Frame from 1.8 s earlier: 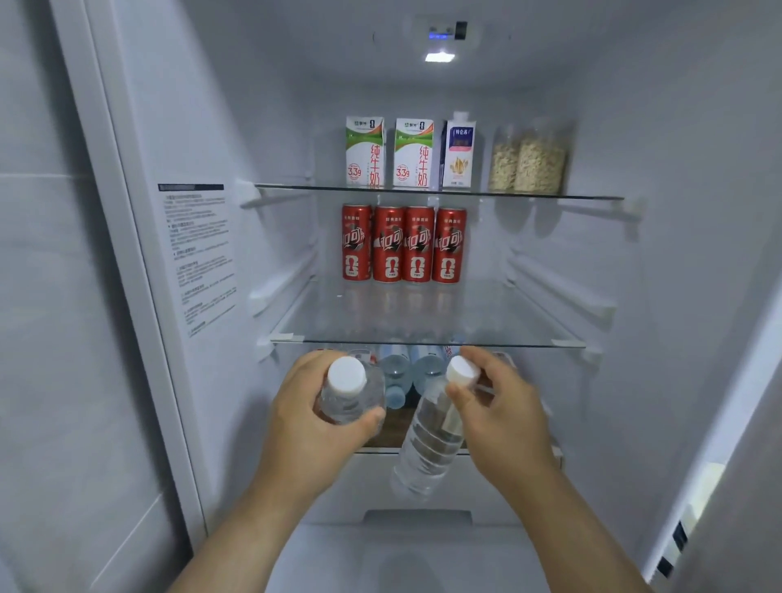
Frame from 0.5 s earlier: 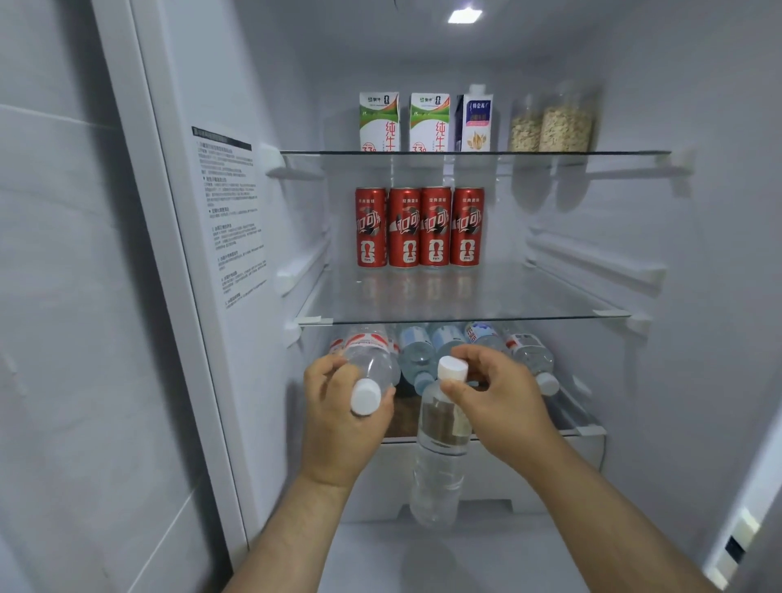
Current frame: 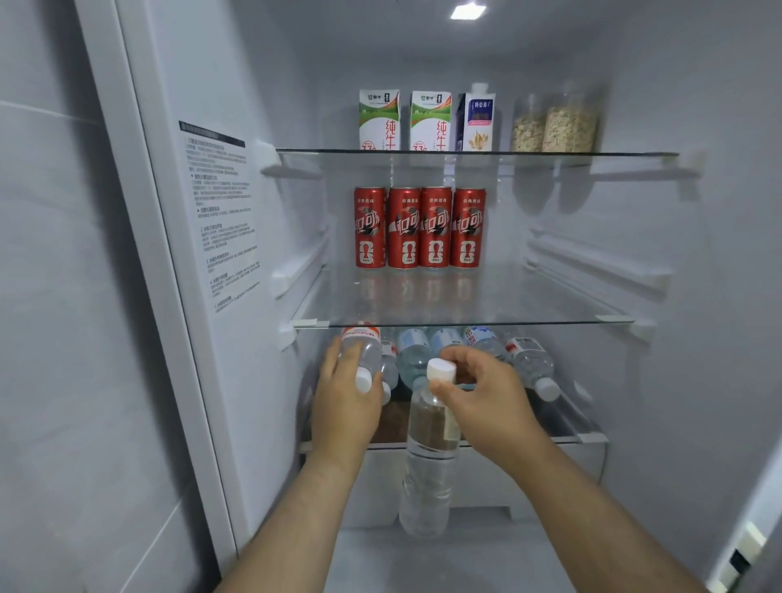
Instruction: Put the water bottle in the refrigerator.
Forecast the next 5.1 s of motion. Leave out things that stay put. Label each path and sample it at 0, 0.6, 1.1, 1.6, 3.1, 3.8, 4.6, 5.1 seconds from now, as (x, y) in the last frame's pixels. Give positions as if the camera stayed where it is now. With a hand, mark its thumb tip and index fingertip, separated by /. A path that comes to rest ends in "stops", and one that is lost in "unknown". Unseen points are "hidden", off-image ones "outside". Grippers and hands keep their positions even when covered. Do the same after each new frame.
clear water bottle with white cap and red label: (360, 348) (365, 327) stops
clear water bottle with white cap and cream label: (431, 452) (444, 448) (444, 430) (447, 417) (428, 372) (405, 370) (403, 349) (403, 340)
left hand: (377, 369)/(361, 336) (382, 350)/(371, 312) (435, 450)/(416, 425) (414, 456)/(411, 393) (375, 364)/(367, 337) (374, 363)/(363, 338) (361, 351)/(353, 335) (360, 349)/(352, 333)
right hand: (433, 378)/(438, 346) (447, 375)/(450, 344) (464, 364)/(468, 336) (483, 383)/(484, 358) (420, 354)/(435, 331) (397, 372)/(404, 331) (405, 372)/(416, 328) (404, 354)/(408, 324)

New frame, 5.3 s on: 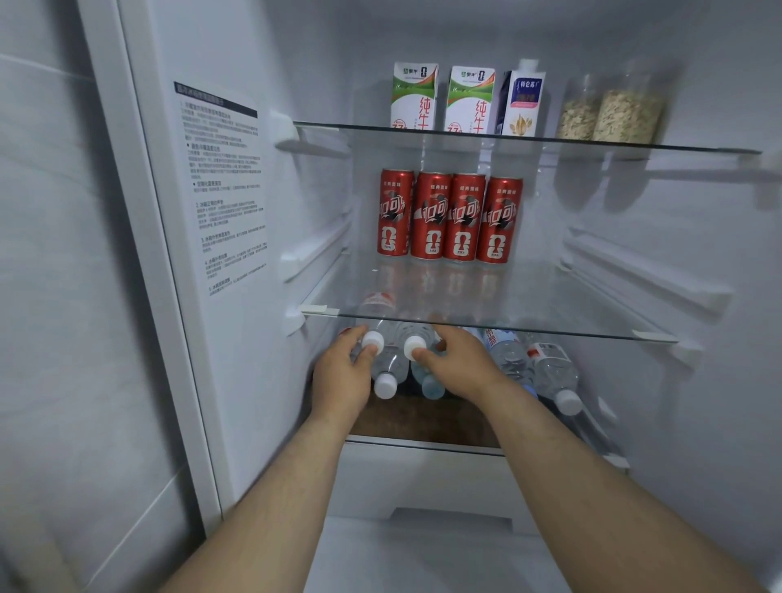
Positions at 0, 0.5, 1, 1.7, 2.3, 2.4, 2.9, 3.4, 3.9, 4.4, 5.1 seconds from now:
left hand: (371, 339)/(365, 322) (371, 341)/(361, 321) (388, 384)/(373, 340) (435, 475)/(435, 421) outside/(469, 572) outside outside unknown
right hand: (415, 346)/(423, 318) (416, 347)/(423, 317) (455, 384)/(450, 353) (532, 497)/(535, 445) outside outside unknown

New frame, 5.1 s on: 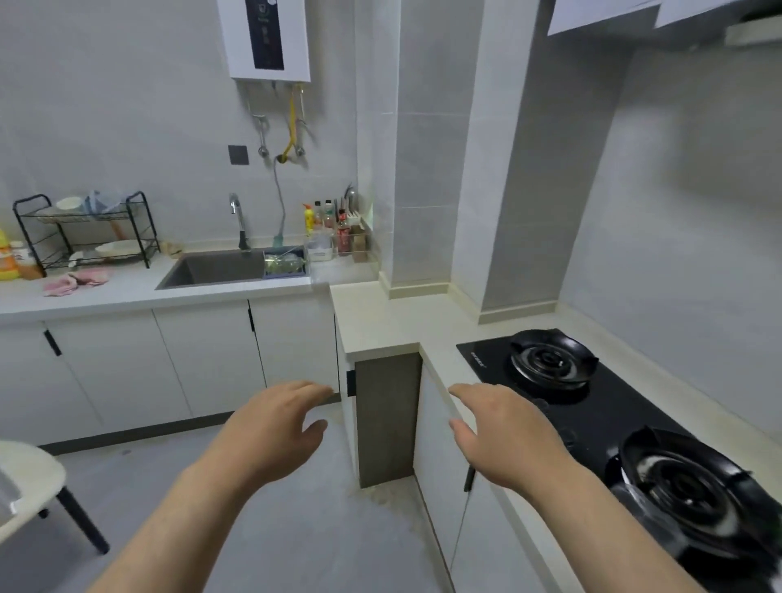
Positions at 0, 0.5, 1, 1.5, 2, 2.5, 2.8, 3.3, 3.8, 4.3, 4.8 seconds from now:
left hand: (331, 407)/(340, 371) (459, 385)/(471, 356) (541, 370)/(559, 352) (713, 466)/(751, 460) outside outside outside outside outside outside outside
right hand: (451, 410)/(447, 377) (597, 432)/(594, 400) (681, 460)/(689, 451) outside outside outside outside outside outside outside outside

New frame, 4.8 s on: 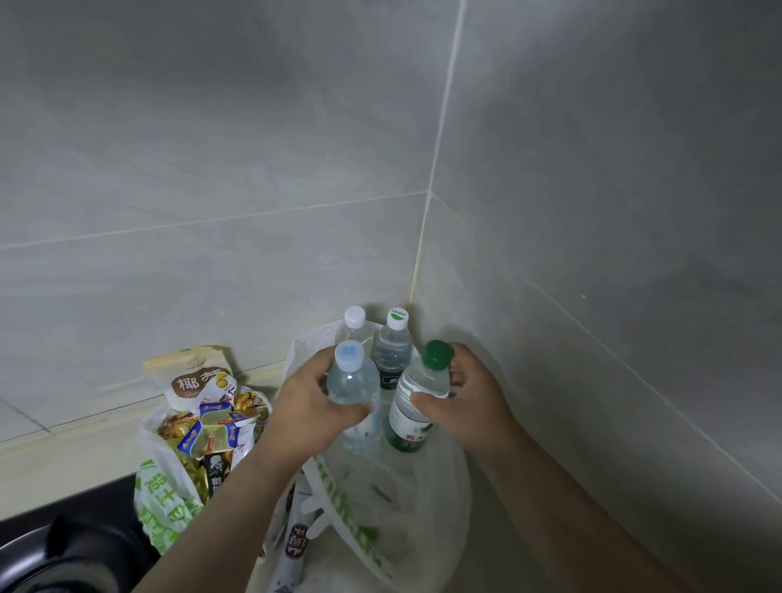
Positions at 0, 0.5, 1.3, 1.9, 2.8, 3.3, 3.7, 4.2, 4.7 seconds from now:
pale blue water bottle with light blue cap: (354, 394) (391, 433) outside hidden hidden hidden hidden hidden hidden
water bottle with green cap and green-white label: (418, 399) (480, 435) outside hidden hidden hidden hidden hidden hidden
left hand: (372, 406)/(356, 351) (403, 437)/(402, 376) outside unknown
right hand: (414, 398)/(421, 364) (488, 428)/(495, 398) unknown

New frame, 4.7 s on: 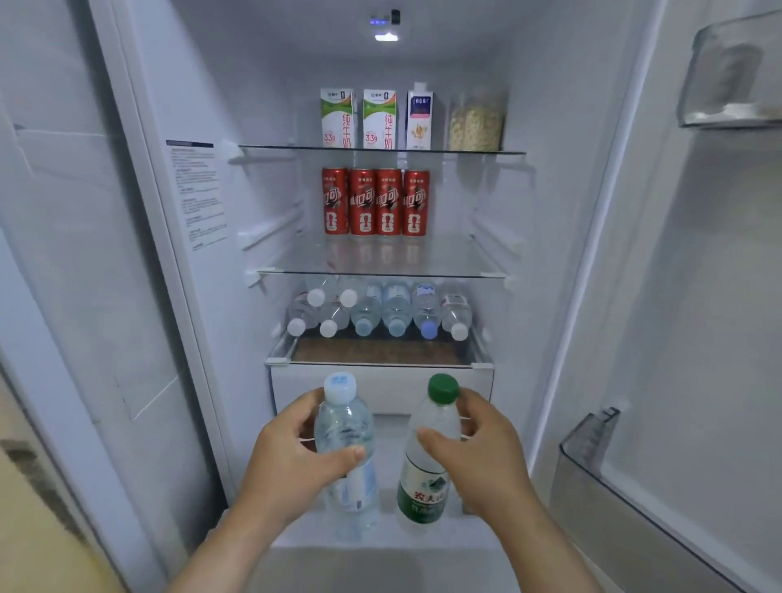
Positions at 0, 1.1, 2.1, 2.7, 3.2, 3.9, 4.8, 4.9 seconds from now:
pale blue water bottle with light blue cap: (347, 455) (353, 392) (359, 381) (383, 358) (407, 331) (402, 314) (384, 297) (382, 296)
water bottle with green cap and green-white label: (429, 455) (437, 410) (429, 398) (427, 405) stops
left hand: (360, 456)/(349, 401) (362, 393)/(355, 347) (367, 391)/(365, 343) (389, 385)/(367, 320) (391, 323)/(396, 329) (389, 302)/(396, 301) (355, 301)/(355, 290) (354, 303)/(354, 294)
right hand: (423, 433)/(434, 404) (415, 376)/(426, 345) (409, 339)/(419, 325) (388, 339)/(385, 329) (418, 333)/(429, 315) (395, 332)/(409, 326) (377, 317)/(382, 293) (370, 316)/(375, 293)

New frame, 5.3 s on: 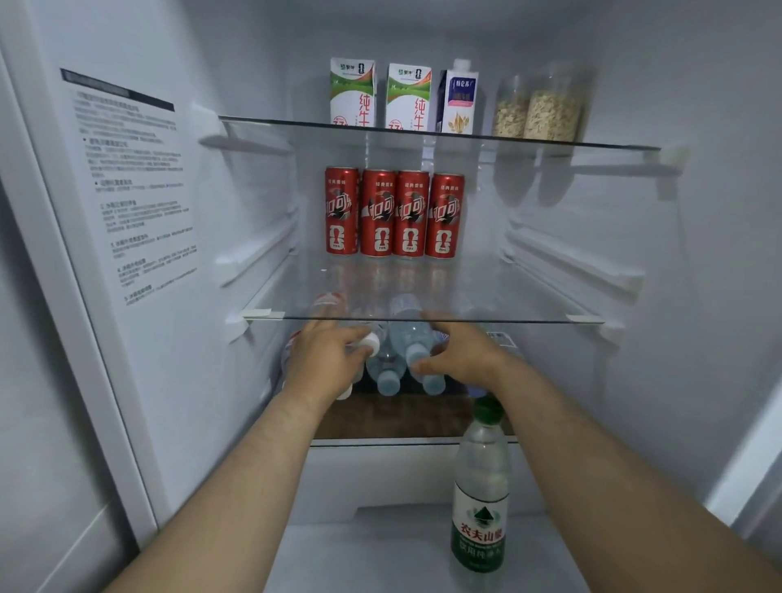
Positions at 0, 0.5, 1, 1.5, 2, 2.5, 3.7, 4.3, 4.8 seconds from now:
water bottle with green cap and green-white label: (481, 487) (481, 487) (481, 487) (482, 486) (478, 500) (493, 496) (507, 368) (461, 350) (452, 337)
left hand: (369, 342)/(368, 323) (369, 339)/(367, 324) (369, 350)/(365, 317) (433, 436)/(432, 417) (478, 551)/(469, 475) (487, 564)/(492, 496) (427, 356)/(426, 322) (412, 346)/(402, 328) (413, 347)/(403, 324)
right hand: (411, 367)/(410, 315) (404, 351)/(407, 308) (421, 355)/(422, 326) (462, 426)/(471, 383) (480, 446)/(493, 434) (549, 506)/(537, 480) (524, 405)/(539, 370) (462, 377)/(489, 336) (455, 371)/(465, 321)

